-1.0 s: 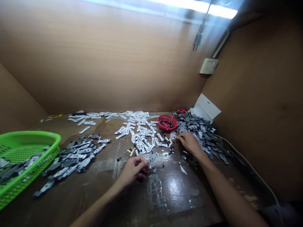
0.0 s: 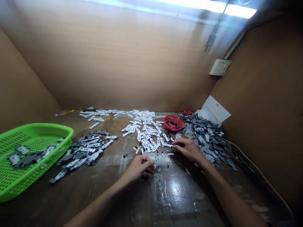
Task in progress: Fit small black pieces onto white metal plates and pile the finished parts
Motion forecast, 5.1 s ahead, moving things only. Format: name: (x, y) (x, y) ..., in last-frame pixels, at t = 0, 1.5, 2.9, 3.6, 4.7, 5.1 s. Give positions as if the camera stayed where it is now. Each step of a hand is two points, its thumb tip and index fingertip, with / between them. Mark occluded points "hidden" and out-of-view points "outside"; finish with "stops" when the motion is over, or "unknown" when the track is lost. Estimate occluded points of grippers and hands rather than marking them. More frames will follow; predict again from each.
white metal plate: hidden hidden hidden hidden (162, 153) (161, 179)
right hand: (175, 146)/(173, 146) (171, 139)/(169, 139) (158, 163)/(155, 162) (161, 149)/(157, 149) (168, 148)/(165, 148) (166, 168)/(163, 169)

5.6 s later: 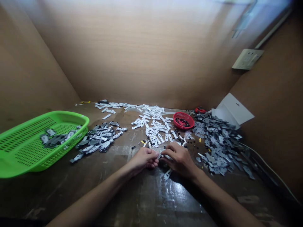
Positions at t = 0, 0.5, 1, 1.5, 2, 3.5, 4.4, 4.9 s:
white metal plate: (168, 175) (168, 175) (168, 175) (167, 175) (169, 149) (162, 155) (158, 157) (160, 157)
right hand: (164, 158)/(163, 155) (165, 157)/(164, 158) (174, 162)/(172, 160) (174, 173)/(170, 171) (175, 147)/(173, 144) (169, 152)/(171, 157) (163, 154)/(163, 158) (163, 153)/(166, 158)

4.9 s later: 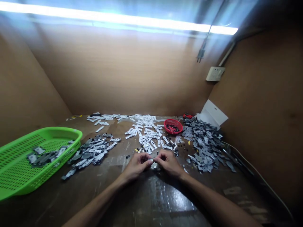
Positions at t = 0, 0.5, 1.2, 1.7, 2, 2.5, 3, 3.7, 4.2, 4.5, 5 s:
grey metal plate: hidden hidden hidden (185, 133) (169, 143) (150, 157) (154, 168) stops
small red basket: (173, 127) (173, 127) (173, 127) (173, 127) (173, 127) (173, 127) (173, 127) (177, 136) (179, 132) (180, 122) (175, 122)
heap of small black pieces: (172, 129) (172, 129) (172, 129) (172, 129) (172, 129) (172, 129) (172, 129) (174, 143) (171, 147) (167, 143) (167, 143)
left hand: (154, 161)/(153, 162) (113, 140)/(117, 137) (136, 144)/(139, 142) (141, 145)/(142, 144) (151, 153)/(151, 151) (148, 159)/(148, 158) (150, 164)/(151, 165) stops
right hand: (155, 158)/(158, 162) (184, 132)/(182, 129) (198, 135)/(196, 133) (188, 136)/(185, 134) (171, 142)/(170, 140) (178, 154)/(176, 153) (179, 124)/(180, 125) (187, 132)/(182, 128) (189, 129)/(187, 126) (187, 121)/(186, 122) (157, 125)/(158, 122)

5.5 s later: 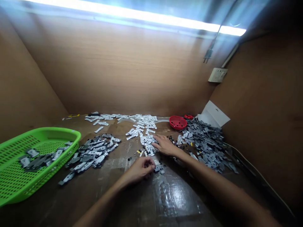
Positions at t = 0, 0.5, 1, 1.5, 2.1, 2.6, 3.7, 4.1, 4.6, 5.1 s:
right hand: (153, 144)/(153, 136) (180, 149)/(178, 147) (174, 152)/(171, 152) (167, 165)/(165, 164) (168, 158)/(170, 165) (168, 156)/(169, 162) (164, 161)/(163, 161) (160, 167)/(158, 167) (160, 166)/(158, 167) (162, 161)/(159, 160)

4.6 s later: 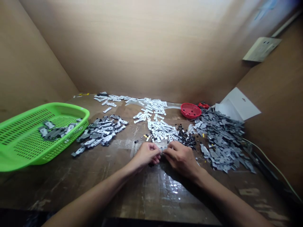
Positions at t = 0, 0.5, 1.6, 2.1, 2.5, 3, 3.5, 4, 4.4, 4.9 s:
white metal plate: hidden hidden (176, 138) (166, 147) (165, 147) (166, 145) (166, 145) (162, 149) (163, 149) hidden
left hand: (163, 151)/(160, 154) (162, 151)/(160, 154) (161, 149)/(159, 152) (161, 150)/(160, 153) (161, 149)/(159, 152) (161, 146)/(158, 150) (163, 147)/(160, 150) (165, 149)/(163, 149) (166, 150)/(166, 152) (128, 127)/(128, 122)
right hand: (167, 154)/(165, 154) (170, 149)/(167, 148) (182, 139)/(179, 136) (173, 144)/(172, 144) (171, 145)/(171, 145) (173, 143)/(172, 142) (174, 142)/(175, 149) (170, 147)/(169, 149) (168, 148)/(168, 151) (178, 129)/(175, 128)

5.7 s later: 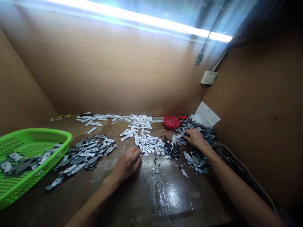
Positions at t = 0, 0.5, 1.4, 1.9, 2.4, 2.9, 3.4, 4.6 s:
grey metal plate: (183, 135) (153, 158) (154, 160) stops
left hand: (141, 157)/(144, 155) (150, 160)/(149, 162) (150, 160)/(148, 167) stops
right hand: (186, 136)/(184, 133) (154, 164)/(151, 157) (167, 147)/(166, 147) (160, 161)/(157, 161) (161, 161)/(158, 162) (161, 161)/(158, 160) (160, 161)/(157, 161) (167, 148)/(165, 148)

